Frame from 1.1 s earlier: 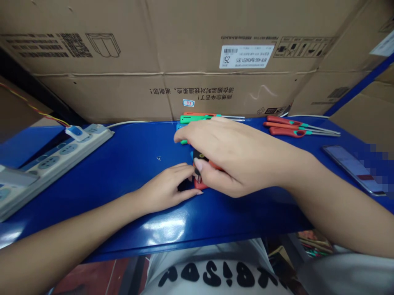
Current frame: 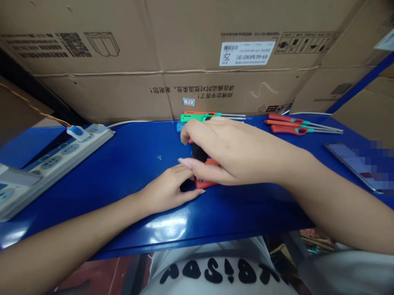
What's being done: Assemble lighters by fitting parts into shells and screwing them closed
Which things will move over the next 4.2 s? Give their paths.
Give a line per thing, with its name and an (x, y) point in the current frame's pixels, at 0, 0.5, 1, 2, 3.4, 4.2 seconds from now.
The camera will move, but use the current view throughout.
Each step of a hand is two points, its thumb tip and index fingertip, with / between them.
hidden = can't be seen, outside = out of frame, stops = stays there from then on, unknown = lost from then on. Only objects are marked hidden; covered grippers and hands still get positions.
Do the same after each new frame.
black and yellow screwdriver: (199, 155) (200, 154) (198, 153) (200, 151) (238, 167) (275, 133)
red utility lighter: (207, 184) (208, 183) (204, 184) (207, 183) (216, 179) (240, 133)
left hand: (203, 190)/(203, 182) (202, 190)/(202, 182) (203, 190)/(200, 183) (203, 190)/(199, 185) (199, 183)/(196, 185) (158, 145)/(151, 155)
right hand: (191, 154)/(187, 145) (191, 151)/(188, 145) (191, 153)/(186, 144) (190, 154)/(189, 143) (232, 181)/(233, 178) (253, 144)/(254, 145)

